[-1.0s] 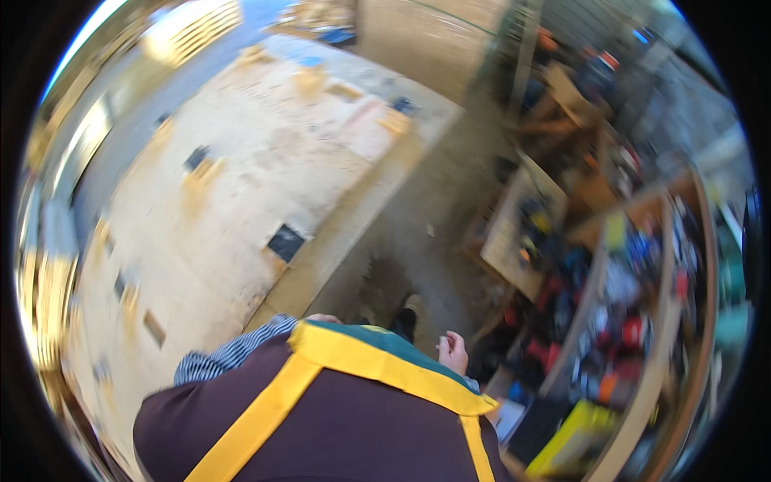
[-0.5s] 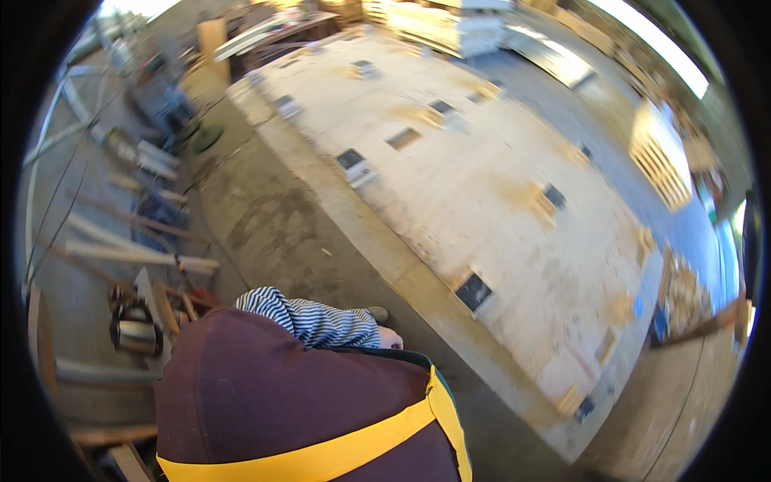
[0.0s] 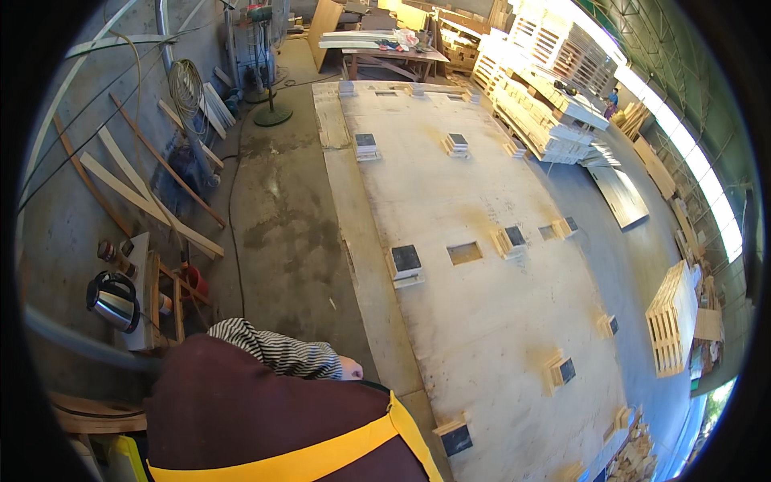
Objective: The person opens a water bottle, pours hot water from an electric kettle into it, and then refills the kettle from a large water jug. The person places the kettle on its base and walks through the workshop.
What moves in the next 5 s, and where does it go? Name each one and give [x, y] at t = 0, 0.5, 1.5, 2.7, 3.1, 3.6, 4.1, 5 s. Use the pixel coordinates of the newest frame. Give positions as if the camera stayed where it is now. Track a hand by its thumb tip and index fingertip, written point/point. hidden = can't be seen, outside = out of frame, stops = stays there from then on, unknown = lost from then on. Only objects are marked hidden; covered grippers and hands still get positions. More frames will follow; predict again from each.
dark work glove with orange cuff: hidden hidden hidden [380, 41] [380, 41] [380, 41] [380, 41] [408, 47]
dark work glove with orange cuff: hidden hidden hidden [392, 43] [392, 43] [392, 43] [392, 43] [452, 51]
left hand: [361, 384]/[359, 380] [339, 364]/[340, 359] [256, 196]/[256, 201] [298, 62]/[299, 65] [337, 56]/[338, 59] [361, 53]/[361, 55] [375, 55]/[376, 58] [404, 50]/[403, 51]
right hand: [403, 412]/[409, 411] [400, 390]/[405, 387] [317, 204]/[324, 207] [315, 80]/[318, 82] [347, 67]/[351, 69] [373, 73]/[375, 76] [400, 49]/[401, 53] [451, 53]/[451, 55]

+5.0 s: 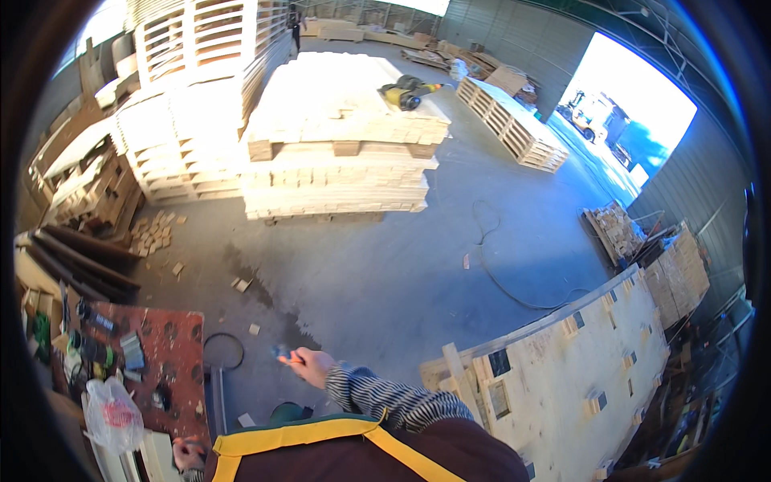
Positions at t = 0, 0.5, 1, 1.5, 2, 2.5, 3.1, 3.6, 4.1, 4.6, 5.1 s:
dark work glove with orange cuff: [192, 446] [363, 254] [478, 209] [522, 167] [542, 164] [524, 146] [510, 116] [495, 99] [485, 83] [469, 73] [460, 67]
dark work glove with orange cuff: [286, 354] [429, 294] [490, 239] hidden hidden hidden hidden hidden hidden hidden [457, 67]
left hand: [184, 443]/[184, 443] [347, 267]/[342, 267] [461, 214]/[457, 215] [514, 176]/[514, 177] [534, 173]/[534, 172] [522, 155]/[523, 158] [507, 119]/[508, 121] [490, 102]/[493, 107] [484, 86]/[481, 86] [466, 77]/[466, 78] [459, 70]/[459, 71]
right hand: [290, 362]/[300, 361] [442, 298]/[444, 301] [497, 243]/[496, 245] [514, 176]/[511, 182] [541, 170]/[537, 171] [529, 156]/[528, 158] [512, 124]/[510, 126] [496, 105]/[494, 107] [486, 90]/[484, 92] [474, 78]/[473, 80] [461, 68]/[459, 70]

